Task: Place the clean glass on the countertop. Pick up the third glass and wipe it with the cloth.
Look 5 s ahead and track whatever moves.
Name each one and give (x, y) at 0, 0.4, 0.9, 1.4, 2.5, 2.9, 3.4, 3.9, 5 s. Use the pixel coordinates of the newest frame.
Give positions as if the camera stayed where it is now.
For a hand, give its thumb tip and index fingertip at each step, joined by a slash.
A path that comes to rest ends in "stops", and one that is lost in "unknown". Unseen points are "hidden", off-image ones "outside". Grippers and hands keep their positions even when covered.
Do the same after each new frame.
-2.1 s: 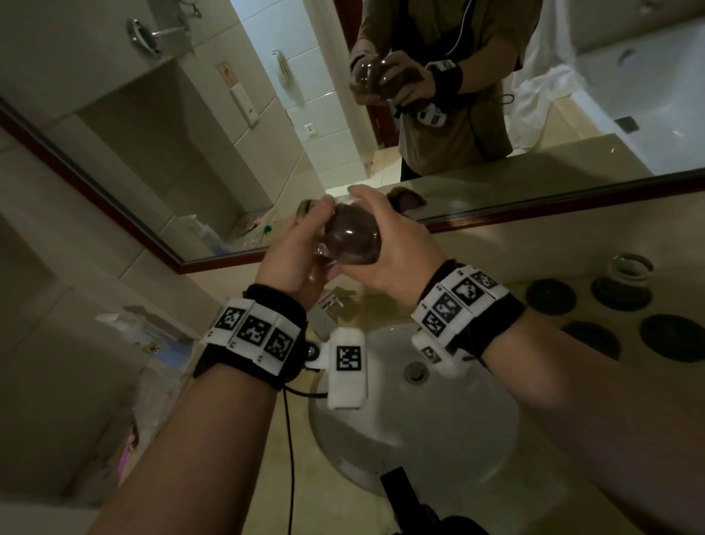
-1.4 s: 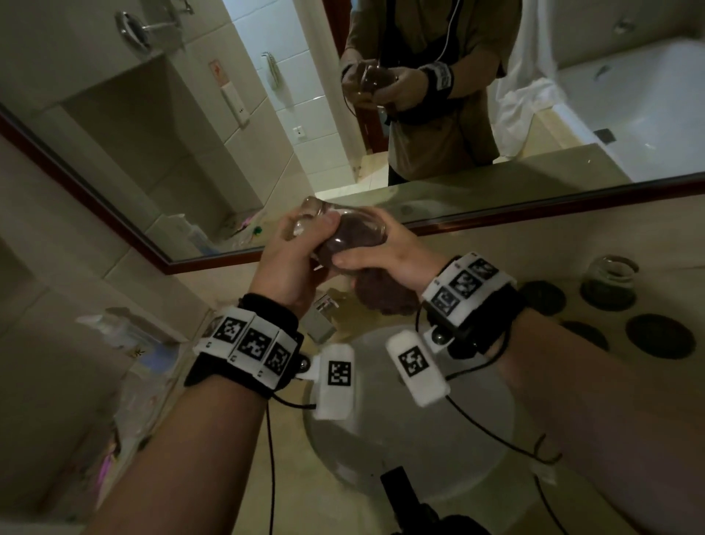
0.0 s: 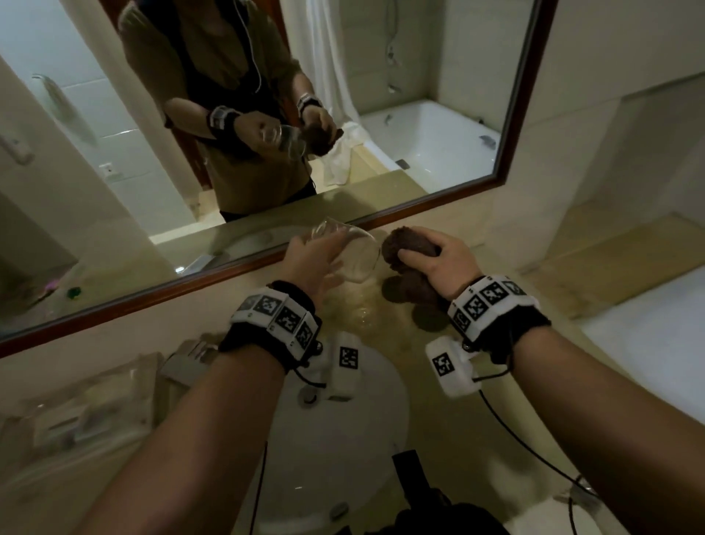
clear drinking glass: (348, 250) (406, 241) (410, 250) (398, 261) (398, 273) (402, 272) hidden hidden hidden
clear drinking glass: hidden hidden hidden hidden (356, 306) (356, 304) (358, 303) (371, 290) (246, 294)
dark brown cloth: (411, 265) (464, 255) (457, 257) (450, 257) (442, 263) (428, 259) (404, 265) (405, 265) (289, 286)
left hand: (347, 232)/(330, 233) (421, 227)/(384, 220) (417, 241)/(388, 232) (405, 255)/(380, 248) (412, 275)/(384, 264) (395, 265)/(376, 262) (381, 311)/(363, 285) (376, 280)/(357, 273) (250, 304)/(245, 282)
right hand: (398, 253)/(402, 231) (452, 243)/(455, 229) (448, 243)/(452, 231) (441, 248)/(446, 236) (433, 258)/(437, 245) (421, 253)/(425, 239) (396, 259)/(399, 244) (397, 258)/(399, 245) (259, 257)/(268, 259)

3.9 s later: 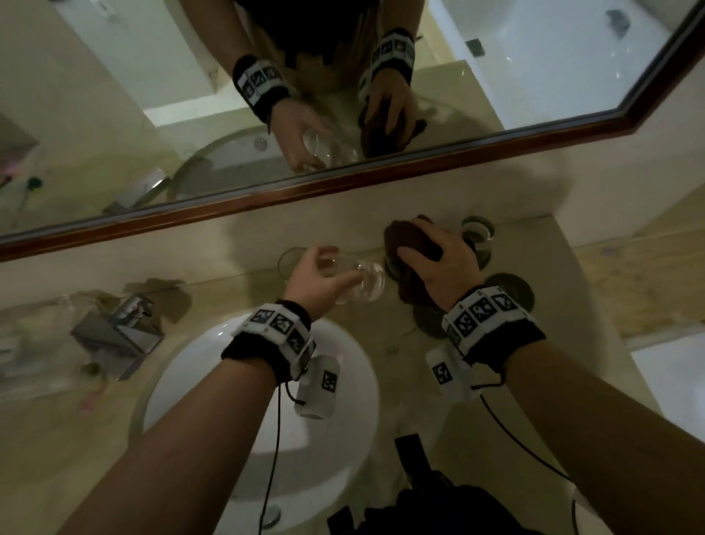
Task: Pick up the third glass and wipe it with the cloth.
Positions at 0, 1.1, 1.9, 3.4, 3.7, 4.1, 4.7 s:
clear drinking glass: (355, 278) (64, 338) (83, 342) outside outside (12, 355) (21, 292)
dark brown cloth: (411, 256) (132, 345) (97, 335) (93, 342) (107, 334) (127, 326) (57, 340)
left hand: (362, 269)/(339, 249) (45, 377)/(77, 305) (70, 367)/(91, 288) outside outside/(5, 293) outside/(41, 291) (1, 307)/(46, 269)
right hand: (399, 246)/(411, 218) (51, 294)/(98, 283) (33, 282)/(43, 274) (19, 262)/(16, 268) (29, 255)/(51, 275) (42, 252)/(90, 271) outside/(6, 286)

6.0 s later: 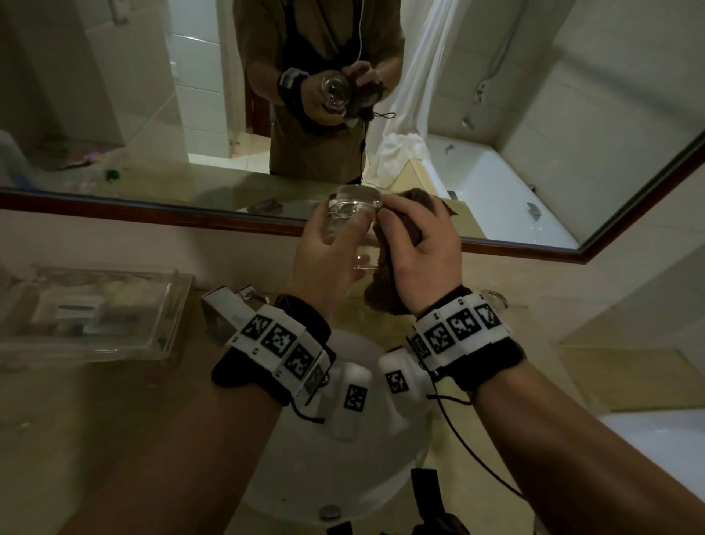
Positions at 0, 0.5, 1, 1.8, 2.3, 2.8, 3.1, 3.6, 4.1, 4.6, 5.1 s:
clear drinking glass: (355, 226) (353, 226) (359, 224) (368, 229) (353, 233) (370, 217) (406, 226) (420, 231) (403, 253) (401, 255) (409, 230)
dark brown cloth: (392, 256) (391, 257) (394, 263) (397, 266) (391, 265) (404, 252) (433, 255) (448, 263) (433, 282) (420, 284) (430, 264)
left hand: (365, 209)/(363, 201) (361, 209)/(362, 199) (370, 207)/(355, 195) (369, 212)/(368, 210) (380, 210)/(354, 205) (379, 199)/(369, 197) (410, 217)/(414, 211) (444, 205)/(404, 199) (412, 227)/(410, 233) (416, 225)/(398, 240) (427, 213)/(399, 210)
right hand: (385, 210)/(381, 197) (393, 202)/(380, 201) (398, 208)/(387, 210) (405, 212)/(395, 214) (389, 212)/(381, 208) (412, 192)/(405, 190) (439, 201)/(440, 200) (457, 209)/(453, 209) (438, 232)/(429, 229) (423, 241)/(420, 238) (438, 222)/(434, 222)

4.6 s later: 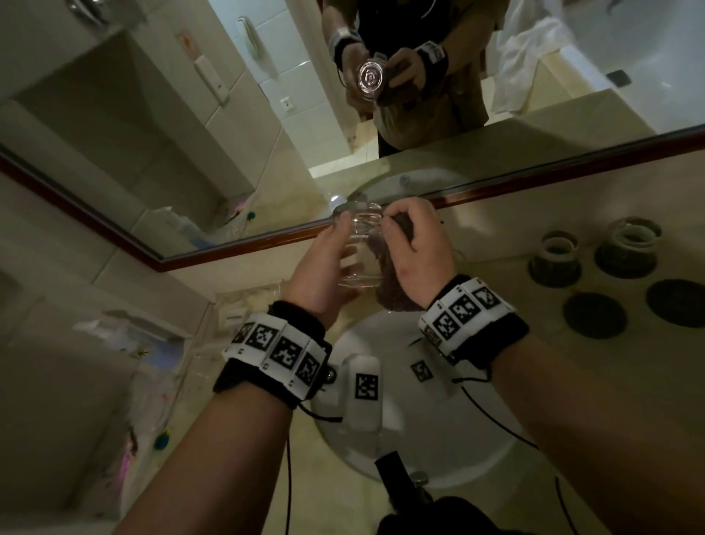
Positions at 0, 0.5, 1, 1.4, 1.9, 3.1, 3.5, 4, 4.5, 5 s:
clear drinking glass: (360, 243) (366, 214) (372, 206) (362, 210) (375, 210) (375, 200) (371, 196) (361, 202) (368, 189) (375, 193)
dark brown cloth: (393, 265) (401, 241) (405, 234) (398, 237) (405, 240) (408, 233) (409, 228) (408, 223) (408, 218) (416, 225)
left hand: (353, 212)/(365, 225) (366, 194)/(359, 194) (373, 179)/(374, 177) (375, 187)/(369, 189) (381, 190)/(382, 190) (377, 178)/(372, 181) (375, 175)/(370, 175) (372, 178)/(358, 174) (376, 164)/(361, 155) (402, 170)/(371, 157)
right hand: (384, 219)/(382, 217) (398, 193)/(393, 195) (406, 185)/(399, 188) (397, 188)/(391, 187) (404, 194)/(397, 192) (410, 182)/(404, 179) (411, 173)/(405, 174) (405, 172)/(396, 173) (411, 164)/(402, 165) (416, 170)/(409, 171)

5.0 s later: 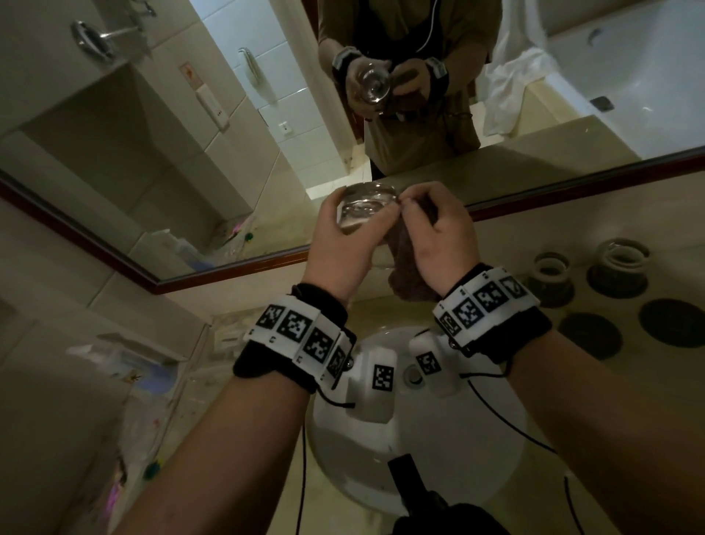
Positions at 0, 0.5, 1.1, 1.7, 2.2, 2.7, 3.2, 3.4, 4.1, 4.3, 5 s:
left hand: (392, 200)/(364, 186) (371, 199)/(375, 196) (381, 204)/(369, 205) (389, 200)/(365, 196) (381, 197)/(385, 199) (392, 198)/(368, 193) (380, 197)/(381, 192) (404, 197)/(382, 193) (389, 191)/(383, 191) (375, 188)/(365, 191) (367, 195)/(377, 204)
right hand: (406, 199)/(400, 199) (403, 195)/(393, 197) (406, 196)/(397, 196) (402, 192)/(395, 192) (410, 192)/(401, 191) (411, 193)/(404, 196) (419, 189)/(411, 189) (418, 194)/(411, 193) (416, 191)/(408, 192) (414, 187)/(405, 186) (410, 189)/(403, 192)

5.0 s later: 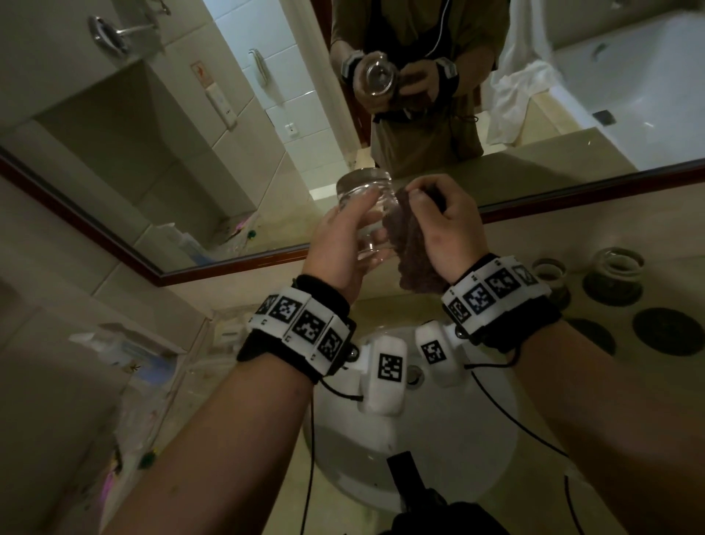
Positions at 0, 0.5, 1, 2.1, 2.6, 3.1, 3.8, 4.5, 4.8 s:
clear drinking glass: (368, 213) (340, 227) (340, 235) (354, 260) (338, 273) (341, 271) (340, 267) (338, 262) (330, 262)
dark brown cloth: (414, 243) (411, 244) (380, 262) (361, 284) (344, 287) (348, 288) (352, 281) (344, 275) (338, 271)
left hand: (372, 192)/(382, 201) (329, 196)/(323, 212) (316, 214)/(331, 226) (339, 257)/(350, 246) (328, 264)/(345, 256) (322, 263)/(341, 258) (325, 269)/(338, 249) (319, 251)/(332, 239) (314, 246)/(333, 236)
right hand: (414, 188)/(407, 191) (407, 214)/(402, 185) (355, 242)/(362, 204) (365, 267)/(360, 241) (319, 315)/(350, 233) (347, 289)/(343, 248) (320, 296)/(357, 229) (324, 297)/(337, 237) (325, 297)/(332, 224)

